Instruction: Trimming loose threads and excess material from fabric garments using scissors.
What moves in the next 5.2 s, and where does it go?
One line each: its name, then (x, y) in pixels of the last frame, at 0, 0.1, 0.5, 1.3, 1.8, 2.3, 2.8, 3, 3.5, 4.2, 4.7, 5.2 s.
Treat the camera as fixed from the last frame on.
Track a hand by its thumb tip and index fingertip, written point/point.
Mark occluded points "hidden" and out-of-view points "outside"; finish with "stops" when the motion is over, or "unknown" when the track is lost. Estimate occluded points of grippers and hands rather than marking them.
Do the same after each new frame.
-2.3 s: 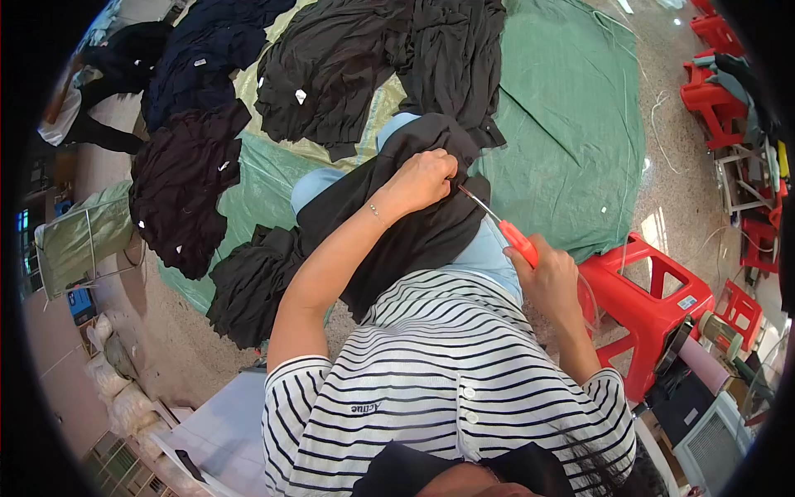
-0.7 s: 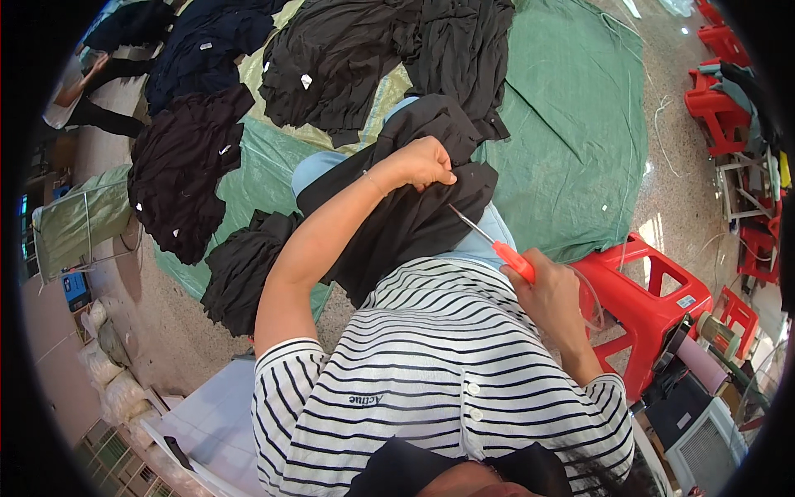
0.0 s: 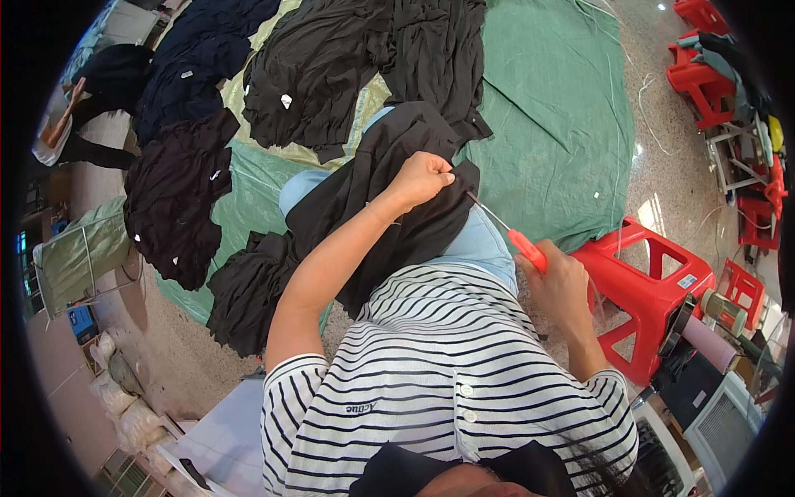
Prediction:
red-handled trimming tool: (523, 245) (523, 244) (535, 225) (533, 193) (535, 190) (545, 211) (495, 199) (512, 182) (529, 208) (545, 234) (491, 187) (613, 196)
dark gray shirt: (385, 205) (386, 204) (379, 196) (355, 185) outside (434, 42) stops
bundle of dark gray shirts: (317, 68) (317, 68) (317, 68) (317, 68) (317, 68) (317, 68) (317, 68) (317, 68) (297, 28) (256, 51) (128, 221) (373, 230)
left hand: (451, 182)/(450, 183) (450, 177)/(450, 180) (459, 180)/(451, 168) (390, 81)/(392, 63) unknown
right hand: (518, 259)/(540, 259) (517, 257)/(538, 259) (524, 238)/(540, 238) (527, 203)/(538, 205) (529, 197)/(540, 200) (537, 219)/(549, 220) (484, 203)/(498, 178) (478, 149)/(496, 126) (536, 173)/(544, 159) (531, 218)/(537, 206) (482, 191)/(487, 174) (597, 192)/(620, 183)

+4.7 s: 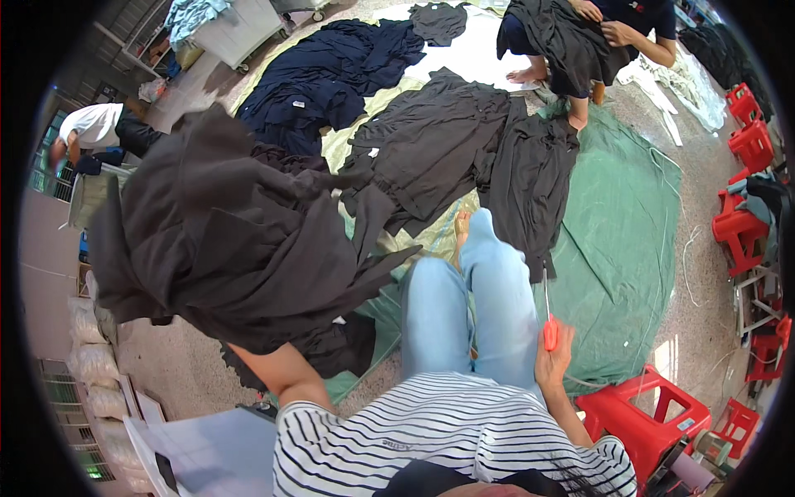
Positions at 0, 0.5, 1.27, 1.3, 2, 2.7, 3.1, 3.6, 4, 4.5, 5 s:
red-handled trimming tool: (550, 331) (643, 353) (591, 266) (585, 261) (729, 342) (680, 333) (649, 322) (602, 296) (578, 262) (602, 253) (750, 358)
bundle of dark gray shirts: (230, 236) (485, 341) (479, 395) stops
dark gray shirt: hidden hidden (471, 351) (471, 351) (521, 301) (514, 311) (491, 302) (470, 316) (478, 311) (487, 311) (541, 342)
left hand: (226, 323)/(226, 275) (504, 373)/(521, 334) (426, 351)/(422, 343) (421, 323)/(418, 314) (461, 304)/(450, 281) (430, 308)/(435, 307) (545, 299)/(541, 284) (315, 346)/(316, 341) (456, 373)/(450, 365) (423, 365)/(422, 366) (449, 374)/(457, 366)
right hand: (542, 332)/(551, 319) (632, 348)/(652, 342) (573, 277)/(597, 253) (564, 273)/(589, 244) (708, 327)/(735, 311) (655, 330)/(683, 300) (624, 322)/(640, 295) (588, 303)/(599, 294) (568, 281)/(580, 249) (588, 268)/(598, 248) (735, 338)/(760, 327)

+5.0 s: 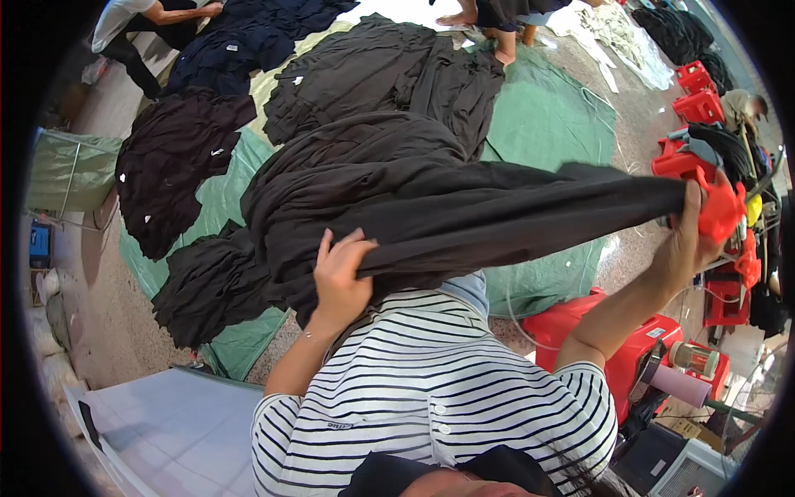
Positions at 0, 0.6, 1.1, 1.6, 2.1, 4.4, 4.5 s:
red-handled trimming tool: (719, 207) (543, 83) (527, 243) (499, 287) (517, 278) (519, 290) (517, 290)
dark gray shirt: (466, 221) (387, 213) (372, 220) (365, 216) (366, 212) (374, 211) (374, 211)
left hand: (364, 261)/(371, 246) (275, 188)/(263, 175) (434, 225)/(441, 221) (422, 217)/(426, 211) (452, 194)/(456, 188) (455, 207)/(459, 213) (454, 206)/(458, 213)
right hand: (692, 181)/(720, 178) (519, 96)/(533, 78) (510, 251)/(522, 234) (488, 297)/(508, 294) (505, 286)/(522, 282) (508, 296)/(527, 299) (507, 297)/(526, 300)

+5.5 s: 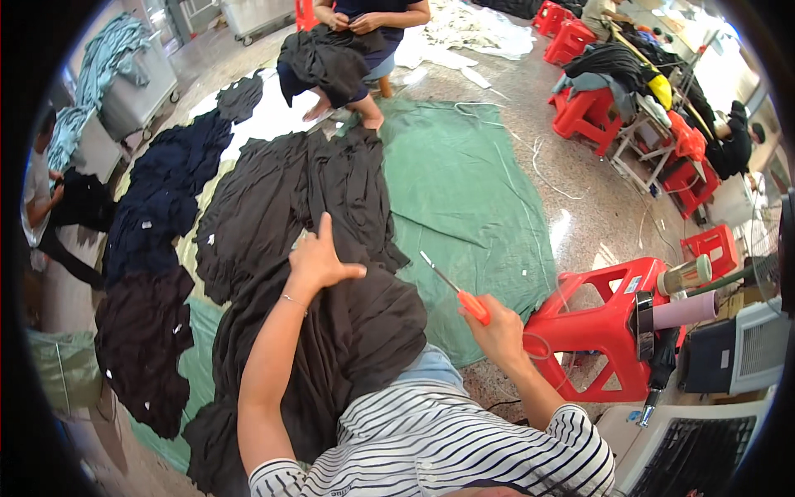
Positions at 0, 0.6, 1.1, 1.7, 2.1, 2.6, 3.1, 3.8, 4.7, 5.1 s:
red-handled trimming tool: (470, 303) (468, 293) (482, 301) (442, 310) (413, 307) (436, 297) (434, 241) (401, 211) (423, 244) (438, 290)
dark gray shirt: (317, 323) (223, 302) (277, 246) (344, 187) stops
dark gray shirt: hidden hidden hidden (355, 338) (339, 328) (345, 334) (345, 329) (352, 310) (319, 323) (307, 326)
left hand: (354, 265)/(317, 222) (164, 123)/(164, 119) unknown
right hand: (463, 311)/(476, 303) (459, 299)/(469, 292) (469, 306)/(479, 300) (442, 318)/(449, 303) (417, 318)/(421, 298) (431, 308)/(437, 287) (421, 254)/(430, 248) (404, 234)/(404, 210) (417, 263)/(416, 240) (432, 305)/(433, 276)

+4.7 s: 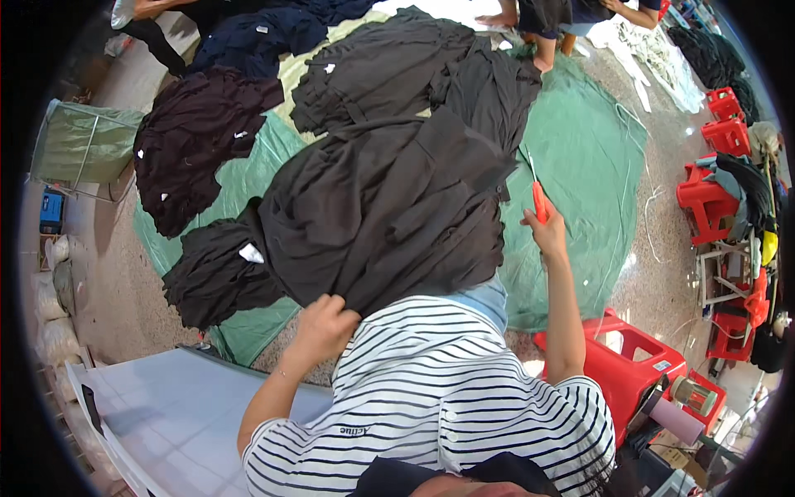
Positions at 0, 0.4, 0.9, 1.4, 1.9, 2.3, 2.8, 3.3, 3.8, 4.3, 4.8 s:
red-handled trimming tool: (539, 199) (535, 248) (511, 308) (530, 301) (529, 287) (531, 284) (517, 282) (516, 296) (517, 318) (513, 318) (532, 305)
left hand: (351, 324)/(354, 315) (452, 248)/(458, 239) (446, 240)/(452, 226) (462, 229)/(470, 210) (467, 221)/(473, 203) (463, 220)/(470, 200) (439, 241)/(432, 232) (444, 257)/(457, 241) (448, 263)/(450, 254) (447, 263)/(447, 253) (466, 235)/(476, 229)
right hand: (523, 211)/(534, 191) (521, 257)/(537, 232) (501, 317)/(521, 319) (518, 307)/(534, 300) (518, 294)/(536, 301) (517, 292)/(535, 295) (504, 289)/(521, 285) (506, 304)/(522, 301) (509, 328)/(529, 329) (504, 328)/(525, 328) (523, 312)/(540, 313)

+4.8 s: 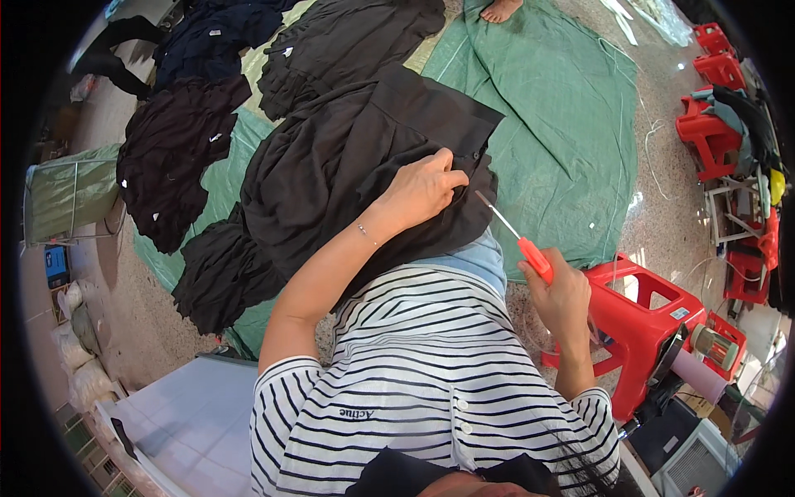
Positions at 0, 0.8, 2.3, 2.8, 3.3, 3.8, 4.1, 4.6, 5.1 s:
red-handled trimming tool: (532, 256) (523, 251) (547, 210) (544, 210) (496, 156) (494, 148) (501, 140) (533, 211) (516, 236)
dark gray shirt: (370, 162) (371, 161) hidden (459, 51) stops
dark gray shirt: hidden hidden (404, 195) (404, 195) (418, 189) (418, 179) (369, 183) (355, 185) (362, 179)
right hand: (522, 264)/(542, 264) (513, 262)/(535, 264) (535, 210)/(546, 210) (535, 211)/(546, 209) (484, 152)/(487, 155) (480, 145)/(487, 149) (484, 161)/(495, 138) (527, 223)/(540, 194) (507, 247)/(526, 244)

